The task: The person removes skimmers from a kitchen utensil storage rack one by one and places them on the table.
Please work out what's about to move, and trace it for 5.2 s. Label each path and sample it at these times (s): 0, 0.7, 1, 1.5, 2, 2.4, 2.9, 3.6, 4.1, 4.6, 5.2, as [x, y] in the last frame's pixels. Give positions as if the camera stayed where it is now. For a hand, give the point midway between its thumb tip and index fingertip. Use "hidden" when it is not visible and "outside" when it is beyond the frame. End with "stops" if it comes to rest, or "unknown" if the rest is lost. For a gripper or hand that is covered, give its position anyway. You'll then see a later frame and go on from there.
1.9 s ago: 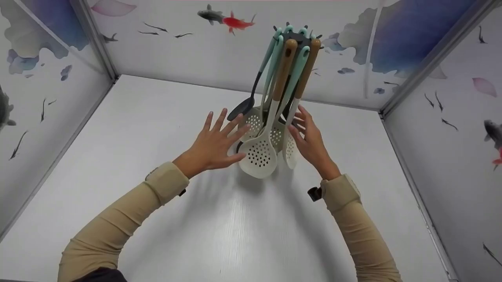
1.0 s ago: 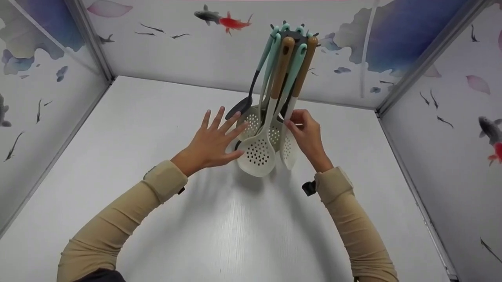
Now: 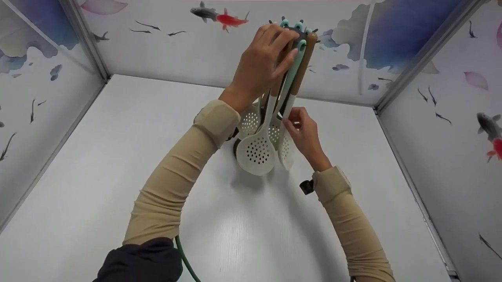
white skimmer with wooden handle: [289, 107] [288, 108] [293, 105] [304, 118] [296, 145] [290, 154] [290, 160] [287, 166] [286, 163] stops
left hand: [299, 46] [290, 37] stops
right hand: [289, 117] [289, 119] [293, 116] [304, 127] [300, 149] [296, 160] [292, 167] [293, 170] [294, 166] [289, 125] [281, 114]

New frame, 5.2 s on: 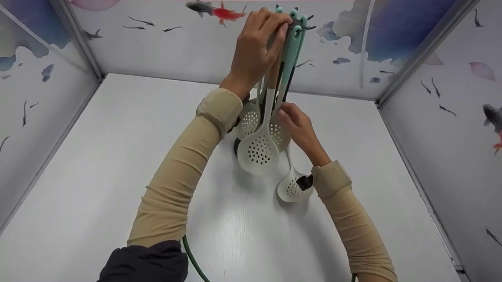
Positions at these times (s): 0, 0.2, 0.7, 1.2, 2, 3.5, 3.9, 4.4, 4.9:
beige skimmer with teal handle: [281, 97] [286, 97] [292, 99] [294, 100] [296, 101] [319, 118] [323, 141] [318, 155] [317, 160]
right hand: [283, 111] [285, 114] [292, 116] [295, 116] [299, 117] [325, 129] [328, 146] [324, 161] [324, 165]

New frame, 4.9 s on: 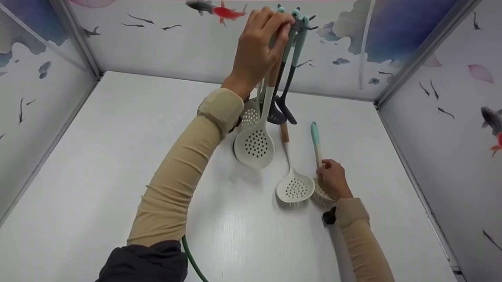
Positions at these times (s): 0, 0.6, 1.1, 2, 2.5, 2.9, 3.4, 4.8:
beige skimmer with teal handle: [319, 161] [325, 173] stops
black skimmer with teal handle: [290, 77] [290, 77] [290, 77] [297, 84] [303, 90] [309, 89] [329, 105] [354, 158]
right hand: [323, 165] [326, 153] [308, 115] [297, 95] [301, 100] [309, 97] [331, 107] [357, 157]

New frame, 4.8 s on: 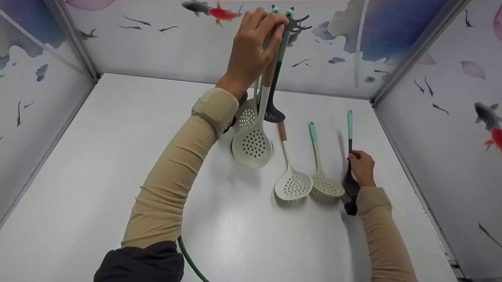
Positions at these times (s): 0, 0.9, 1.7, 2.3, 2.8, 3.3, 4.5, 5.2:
black skimmer with teal handle: [350, 155] [342, 161] stops
white skimmer with wooden handle: [263, 104] [263, 104] [263, 104] [262, 110] [267, 110] [284, 111] [386, 127] [373, 160]
right hand: [354, 154] [344, 162] [289, 116] [264, 120] [268, 122] [286, 124] [388, 136] [375, 167]

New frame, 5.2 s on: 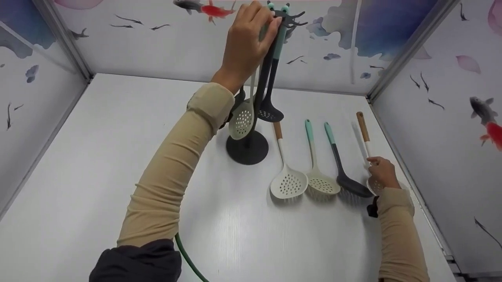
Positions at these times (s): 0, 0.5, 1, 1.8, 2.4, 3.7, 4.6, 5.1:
beige skimmer with teal handle: [252, 86] [252, 86] [252, 86] [252, 86] [252, 86] [256, 82] [247, 88] [215, 118]
left hand: [281, 26] [283, 28] [284, 28] [284, 28] [284, 32] [260, 90] [251, 96] [220, 120]
right hand: [371, 164] [369, 168] [367, 165] [310, 55] [291, 22] stops

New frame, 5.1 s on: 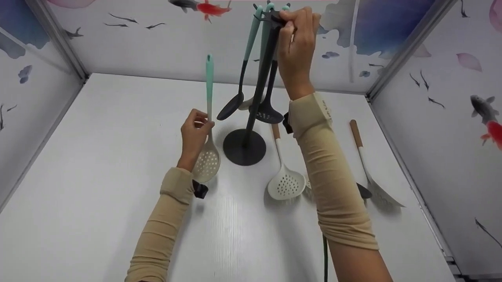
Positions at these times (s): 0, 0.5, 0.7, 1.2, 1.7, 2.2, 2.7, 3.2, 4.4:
beige skimmer with teal handle: [209, 119] [202, 144] [202, 148] [206, 152] [204, 170] stops
left hand: [216, 121] [209, 142] [211, 152] [214, 156] [226, 125] [246, 69] [255, 48] [256, 53] [249, 44]

